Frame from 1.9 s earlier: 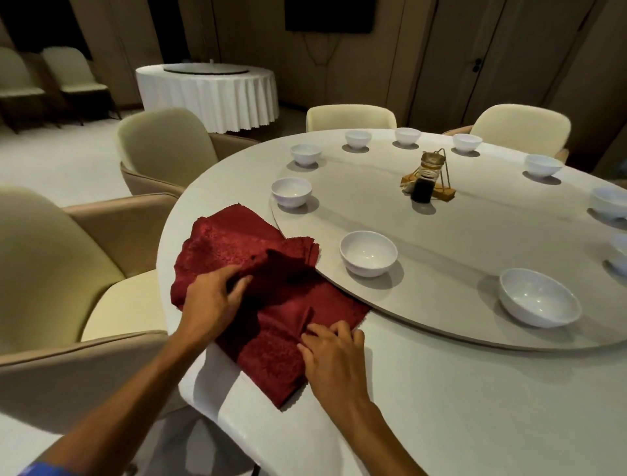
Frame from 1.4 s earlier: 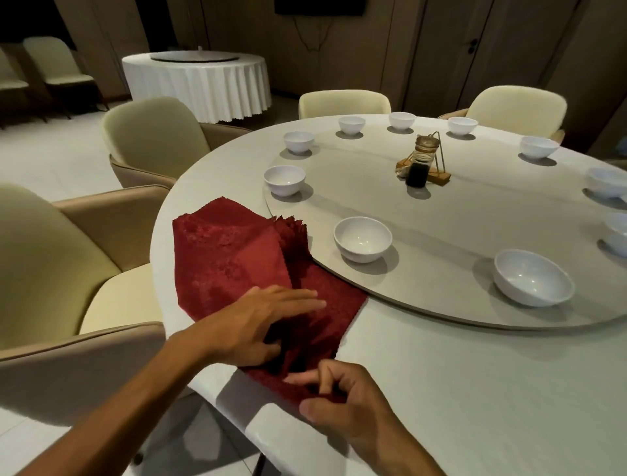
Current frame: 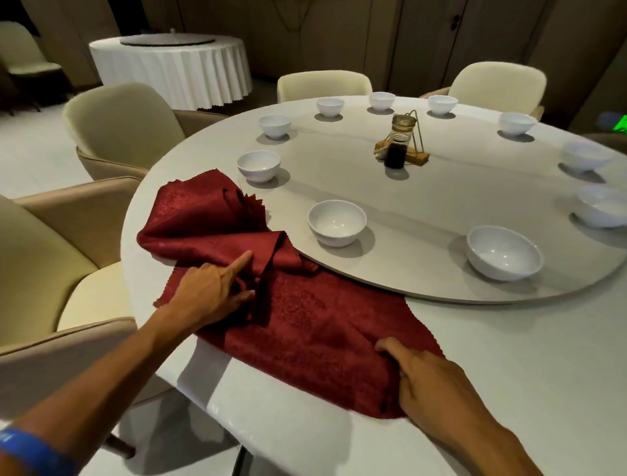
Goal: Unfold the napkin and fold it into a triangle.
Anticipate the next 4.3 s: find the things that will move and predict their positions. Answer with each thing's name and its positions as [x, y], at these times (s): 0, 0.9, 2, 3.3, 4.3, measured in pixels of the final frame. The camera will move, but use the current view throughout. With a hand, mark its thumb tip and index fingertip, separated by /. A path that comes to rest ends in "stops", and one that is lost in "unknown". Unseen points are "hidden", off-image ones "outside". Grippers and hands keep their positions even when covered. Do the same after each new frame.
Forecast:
red cloth napkin: [313, 334] [368, 367] [394, 393] [411, 319] [423, 375]
stack of red napkins: [208, 224] [196, 215] stops
left hand: [250, 285]/[245, 244] [339, 401]/[353, 361] [328, 308]/[325, 277] [354, 321]/[363, 282] [315, 403]/[318, 398]
right hand: [406, 375]/[367, 343] [473, 369]/[489, 368] [460, 328]/[468, 330] [443, 308]/[444, 277] outside/[461, 448]

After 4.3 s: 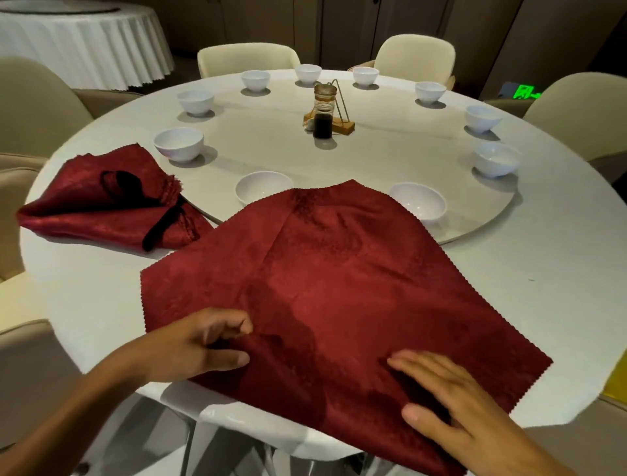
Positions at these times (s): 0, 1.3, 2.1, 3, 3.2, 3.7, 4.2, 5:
red cloth napkin: [338, 309] [338, 309] [322, 304] [322, 301] [321, 301] [330, 285] [337, 291] [337, 286]
left hand: [250, 358]/[251, 352] [305, 367]/[308, 323] [274, 248]/[274, 245] [266, 244]/[275, 234] [265, 243]/[274, 235] [337, 323]/[332, 298] [347, 352]/[336, 315] [340, 332]/[337, 293]
right hand: [395, 423]/[382, 368] [374, 335]/[378, 294] [333, 228]/[342, 209] [335, 226]/[348, 207] [334, 226]/[348, 208] [344, 219]/[357, 198] [495, 344]/[513, 310] [359, 340]/[373, 322]

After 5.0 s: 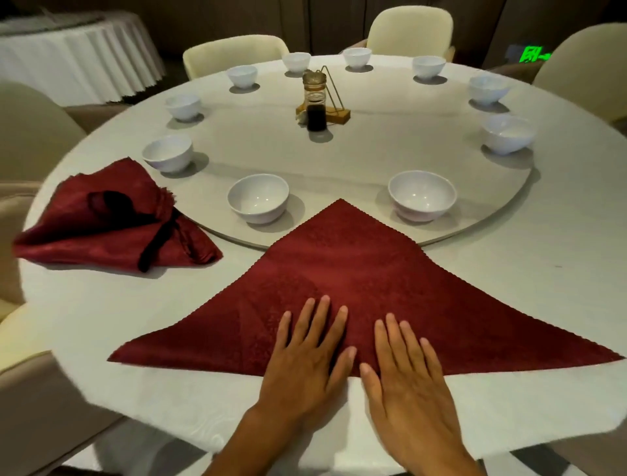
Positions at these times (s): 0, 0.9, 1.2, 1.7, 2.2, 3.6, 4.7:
red cloth napkin: [343, 294] [331, 295] [327, 301] [338, 309] [370, 305] [341, 302] [358, 308]
left hand: [349, 345]/[344, 302] [156, 378]/[164, 328] [134, 355]/[149, 340] [227, 213]/[232, 211] [312, 220]/[305, 199] [287, 344]/[284, 298] [254, 293]/[250, 285]
right hand: [370, 354]/[385, 328] [357, 363]/[384, 347] [344, 372]/[369, 324] [309, 387]/[307, 363] [350, 356]/[350, 363] [353, 407]/[361, 364] [348, 373]/[345, 374]

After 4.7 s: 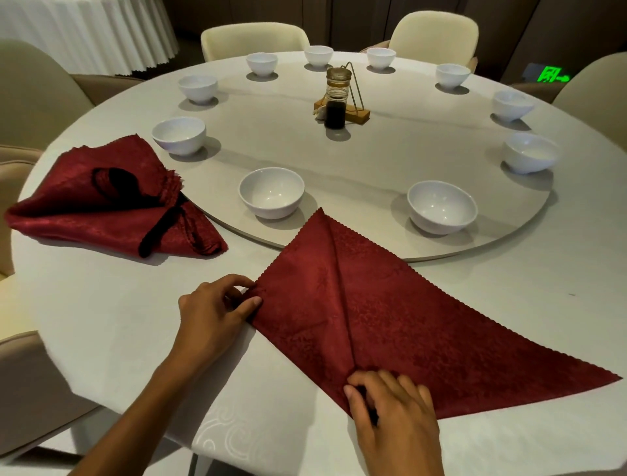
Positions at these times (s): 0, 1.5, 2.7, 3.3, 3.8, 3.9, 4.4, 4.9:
red cloth napkin: [367, 319] [371, 317] [342, 295] [340, 312] [341, 313] [341, 315] [344, 311] [353, 373]
left hand: [259, 292]/[256, 283] [374, 411]/[340, 339] [365, 410]/[362, 374] [350, 410]/[347, 354] [339, 437]/[350, 368] [309, 429]/[330, 363] [339, 395]/[367, 362] [347, 280]/[348, 280]
right hand: [353, 387]/[349, 386] [577, 357]/[563, 340] [382, 369]/[369, 324] [378, 374]/[368, 326] [411, 364]/[403, 305] [389, 409]/[375, 346] [401, 357]/[379, 328] [438, 340]/[428, 338]

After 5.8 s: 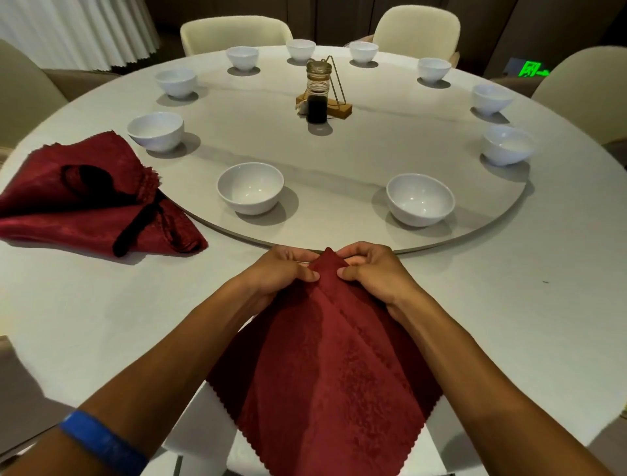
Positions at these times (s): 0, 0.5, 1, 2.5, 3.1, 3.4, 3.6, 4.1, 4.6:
red cloth napkin: [328, 373] [333, 382] [330, 381] [337, 323] [334, 366] [352, 331] [352, 329] [349, 325] [350, 324]
left hand: [317, 281]/[333, 265] [330, 288]/[339, 263] [335, 311]/[339, 274] [298, 258]/[303, 253] [276, 397]/[291, 369] [315, 384]/[322, 353] [278, 358]/[289, 311] [241, 360]/[256, 331] [329, 334]/[332, 291]
right hand: [340, 274]/[336, 258] [348, 278]/[341, 261] [411, 335]/[418, 290] [371, 254]/[366, 252] [390, 389]/[376, 384] [382, 353]/[373, 314] [378, 373]/[373, 326] [349, 389]/[353, 338] [338, 390]/[357, 353]

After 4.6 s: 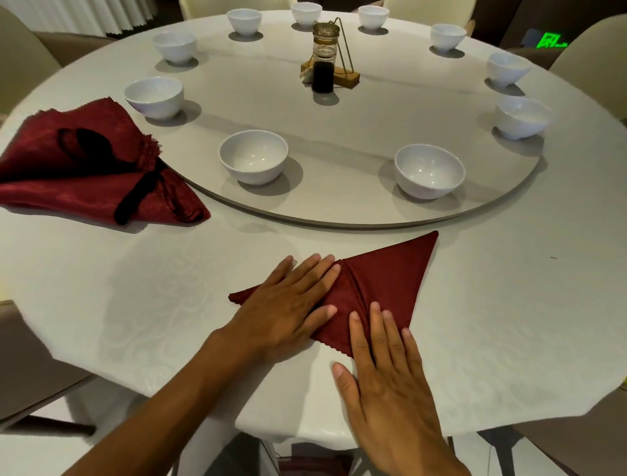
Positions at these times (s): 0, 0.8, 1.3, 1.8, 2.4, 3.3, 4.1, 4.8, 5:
red cloth napkin: [355, 294] [357, 301] [356, 295] [358, 296] [373, 300] [340, 294] [341, 295] [336, 300] [328, 306]
left hand: [333, 303]/[337, 262] [359, 306]/[366, 267] [358, 283]/[358, 250] [352, 255]/[349, 260] [372, 270]/[396, 243] [277, 335]/[284, 321] [314, 312]/[321, 274] [319, 288]/[318, 283] [354, 289]/[338, 283]
right hand: [342, 357]/[360, 324] [411, 245]/[428, 222] [365, 341]/[384, 307] [367, 340]/[385, 310] [362, 310]/[382, 265] [414, 319]/[405, 311] [357, 292]/[367, 251] [366, 302]/[370, 261] [340, 283]/[332, 271]

